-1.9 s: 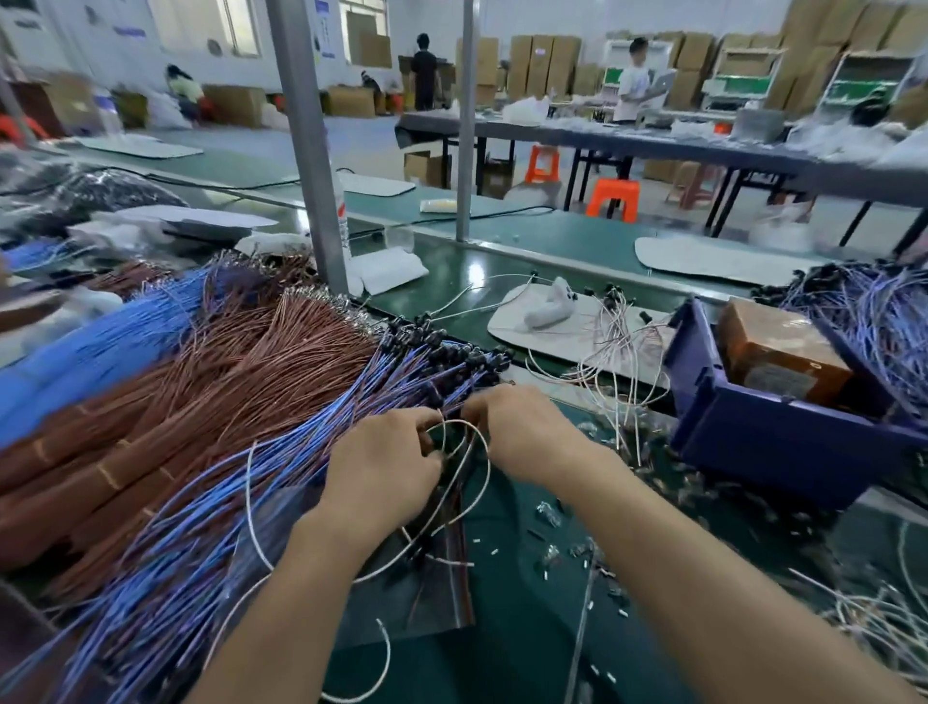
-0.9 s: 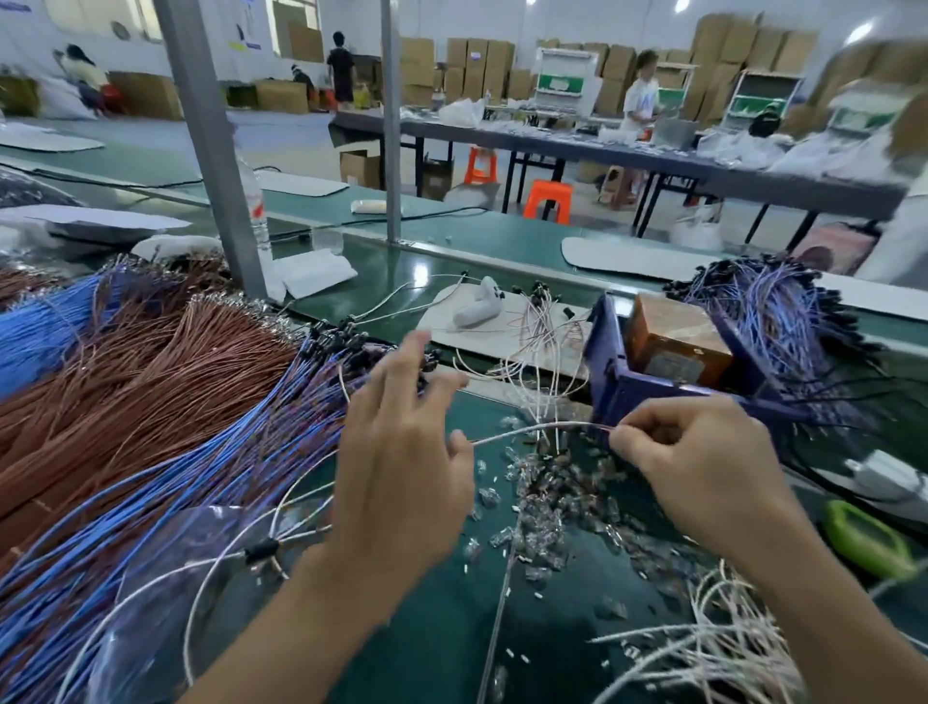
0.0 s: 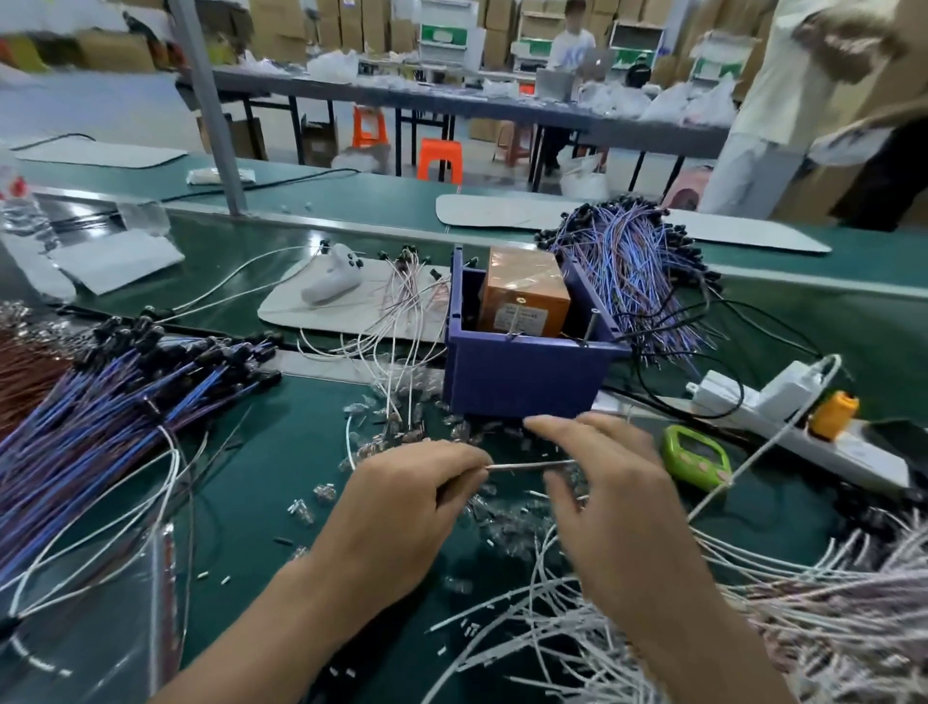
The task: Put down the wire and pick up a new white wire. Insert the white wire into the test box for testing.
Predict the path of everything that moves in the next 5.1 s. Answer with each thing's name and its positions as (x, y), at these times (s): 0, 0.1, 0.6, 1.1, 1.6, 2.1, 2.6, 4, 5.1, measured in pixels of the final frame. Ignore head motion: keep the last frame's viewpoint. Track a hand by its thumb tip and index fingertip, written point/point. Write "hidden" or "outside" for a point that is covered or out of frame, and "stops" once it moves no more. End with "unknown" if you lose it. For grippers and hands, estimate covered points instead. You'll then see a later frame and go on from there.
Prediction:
white wire with brown lead and black bulb socket: (515, 466) (505, 469) (496, 464) (496, 431) (505, 421) (483, 427) (467, 438) (497, 362) (509, 453)
left hand: (482, 469)/(490, 462) (489, 472)/(495, 457) (469, 468)/(471, 459) (428, 445)/(433, 437) (375, 435)/(383, 421) (345, 414)/(367, 397) (323, 395)/(340, 375) (474, 473)/(498, 469) (521, 475)/(505, 426)
right hand: (544, 481)/(525, 416) (515, 486)/(489, 443) (524, 471)/(518, 484) (595, 444)/(587, 434) (642, 434)/(628, 438) (621, 441)/(618, 458) (598, 466)/(585, 482) (516, 460)/(499, 479) (496, 464)/(491, 479)

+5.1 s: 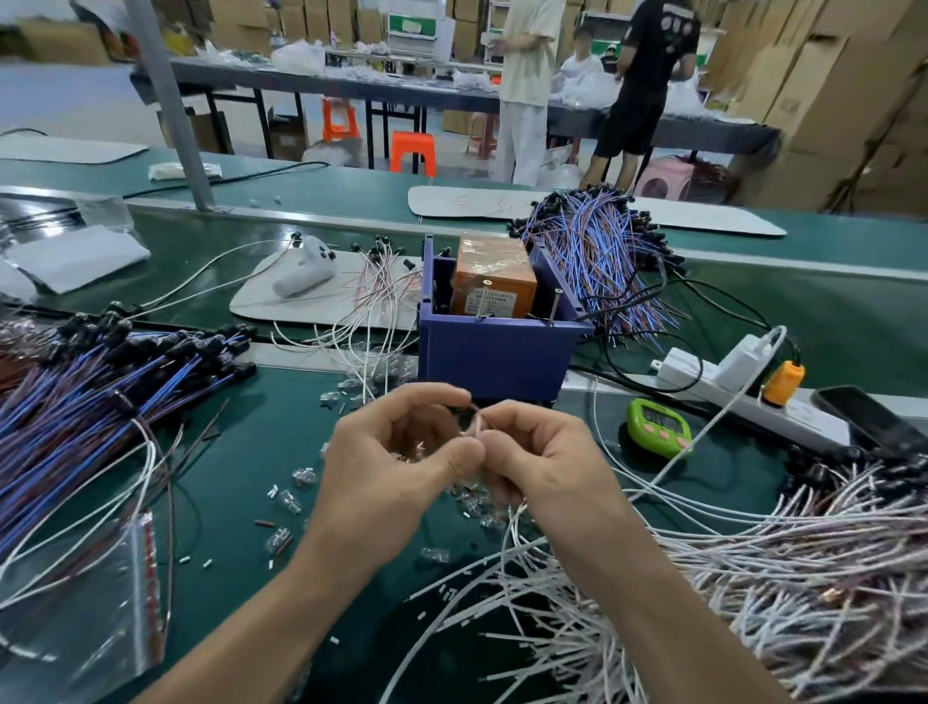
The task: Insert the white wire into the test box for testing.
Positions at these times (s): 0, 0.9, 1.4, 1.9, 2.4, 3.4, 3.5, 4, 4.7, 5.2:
white wire with brown lead and black bulb socket: (477, 424) (506, 424) (533, 380) (537, 371) (535, 380) (487, 381) (471, 417) (507, 383) (706, 458) (740, 515)
left hand: (488, 443)/(472, 399) (384, 377)/(397, 366) (443, 312)/(446, 313) (446, 306)/(444, 314) (446, 312)/(441, 330) (368, 281)/(357, 287) (395, 273)/(378, 274) (497, 376)/(529, 385) (598, 444)/(627, 451) (640, 517)/(653, 488)
right hand: (466, 435)/(461, 449) (638, 275)/(590, 303) (599, 298)/(597, 310) (595, 315)/(602, 327) (595, 321)/(601, 334) (557, 352)/(561, 377) (535, 363)/(543, 391) (514, 370)/(529, 394) (819, 461)/(803, 458) (871, 487)/(797, 466)

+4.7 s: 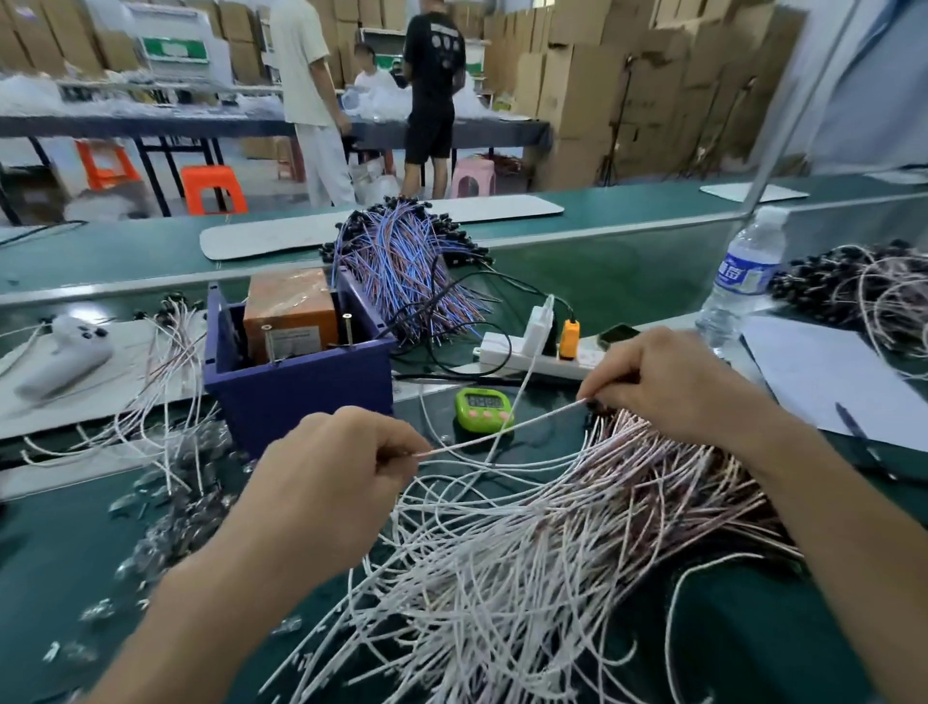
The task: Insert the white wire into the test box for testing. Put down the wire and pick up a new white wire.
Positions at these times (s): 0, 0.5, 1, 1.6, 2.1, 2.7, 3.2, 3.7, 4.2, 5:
white wire with brown lead and black bulb socket: (505, 430) (548, 465) hidden hidden hidden hidden hidden hidden hidden hidden
white wire with brown lead and black bulb socket: hidden hidden hidden hidden hidden outside outside outside (106, 542) (241, 486)
left hand: (414, 452)/(440, 448) (473, 500)/(481, 468) (472, 498)/(477, 452) (452, 505)/(456, 517) (268, 529)/(297, 511) outside outside outside outside (214, 499)/(212, 469)
right hand: (592, 399)/(577, 402) (631, 405)/(585, 406) (481, 485)/(485, 511) (466, 489)/(504, 523) (285, 494)/(293, 530) (22, 571)/outside outside outside (213, 436)/(197, 462) (267, 500)/(218, 501)

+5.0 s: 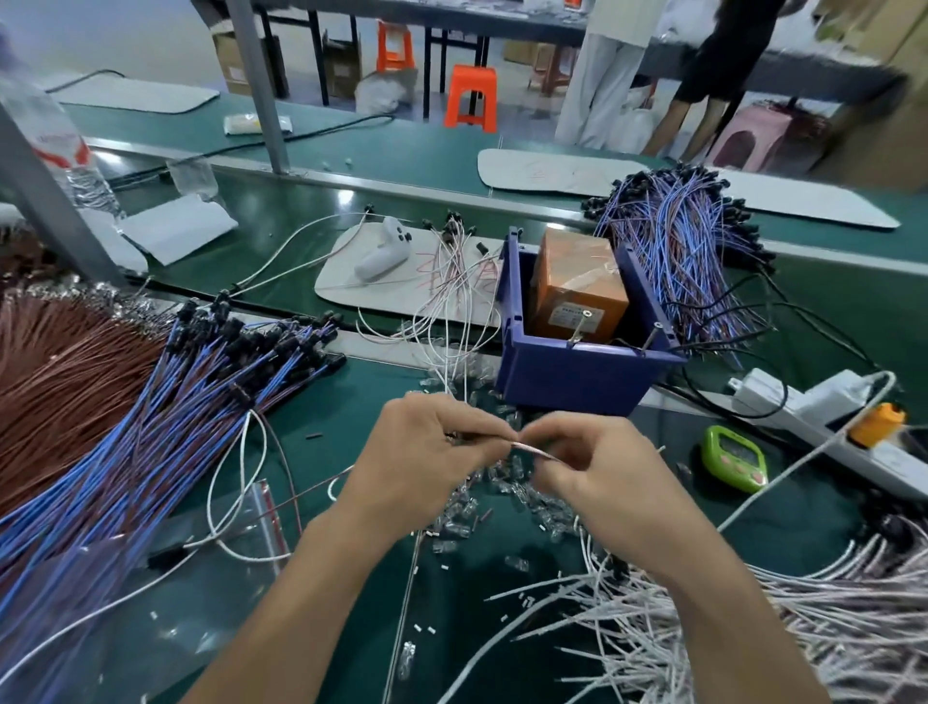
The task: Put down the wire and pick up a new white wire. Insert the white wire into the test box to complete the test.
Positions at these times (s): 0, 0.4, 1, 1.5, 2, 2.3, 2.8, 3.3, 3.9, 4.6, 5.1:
white wire with brown lead and black bulb socket: (531, 449) (503, 434) (521, 422) (519, 428) (559, 441) (585, 424) (587, 443) (590, 437) (596, 428) (548, 428) (581, 473)
left hand: (506, 447)/(521, 429) (482, 440)/(484, 425) (450, 456)/(460, 440) (396, 456)/(400, 441) (383, 440)/(393, 419) (569, 447)/(579, 403) (561, 448)/(581, 447) (556, 420)/(580, 457) (486, 426)/(492, 437) (428, 362)/(429, 361) (586, 402)/(600, 400)
right hand: (540, 466)/(512, 453) (527, 427)/(524, 449) (602, 397)/(596, 419) (648, 398)/(642, 423) (683, 400)/(674, 418) (629, 416)/(626, 440) (601, 443)/(606, 457) (612, 429)/(626, 470) (696, 410)/(689, 408) (645, 446)/(640, 450) (603, 398)/(593, 416)

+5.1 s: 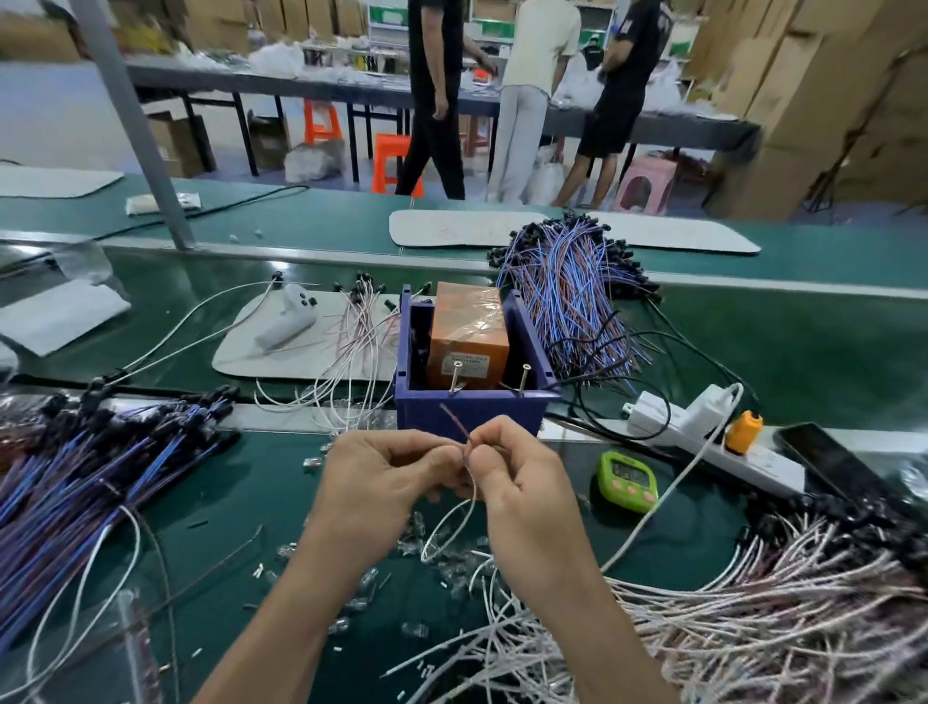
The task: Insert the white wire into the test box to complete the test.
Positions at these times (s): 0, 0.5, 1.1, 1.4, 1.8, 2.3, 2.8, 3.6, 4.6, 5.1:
white wire with brown lead and black bulb socket: (457, 525) (465, 523) (455, 484) (472, 436) (456, 490) (500, 489) (526, 498) (542, 483) (487, 516) (484, 503)
left hand: (460, 453)/(470, 449) (435, 416)/(430, 422) (446, 419)/(459, 419) (469, 421)/(489, 422) (445, 450)/(448, 427) (423, 416)/(434, 421) (458, 434)/(470, 433) (488, 440)/(501, 444) (456, 453)/(457, 480) (474, 447)/(476, 430)
right hand: (474, 446)/(462, 466) (490, 444)/(480, 462) (477, 456)/(462, 471) (460, 439)/(442, 455) (480, 424)/(463, 427) (586, 372)/(584, 383) (587, 383)/(591, 399) (563, 392)/(552, 392) (484, 445)/(465, 434) (468, 452)/(493, 486)

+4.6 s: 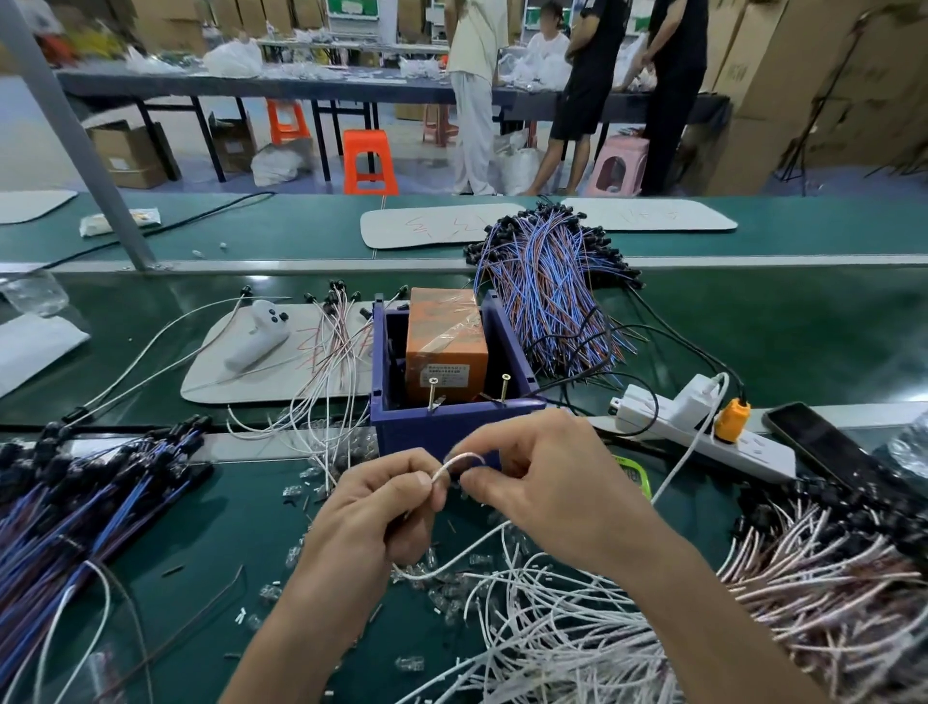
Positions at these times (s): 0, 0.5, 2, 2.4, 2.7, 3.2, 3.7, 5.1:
white wire with brown lead and black bulb socket: (471, 546) (467, 533) (485, 492) (497, 493) (497, 490) (498, 491) (505, 494) (510, 489)
left hand: (434, 483)/(438, 510) (453, 474)/(453, 457) (386, 398)/(389, 414) (385, 393)/(386, 406) (388, 390)/(387, 403) (391, 391)/(390, 404) (378, 395)/(380, 408) (391, 390)/(393, 403)
right hand: (464, 469)/(443, 459) (449, 478)/(476, 514) (546, 423)/(546, 446) (544, 413)/(545, 431) (543, 405)/(550, 422) (531, 412)/(533, 434) (545, 403)/(549, 428) (539, 401)/(545, 425)

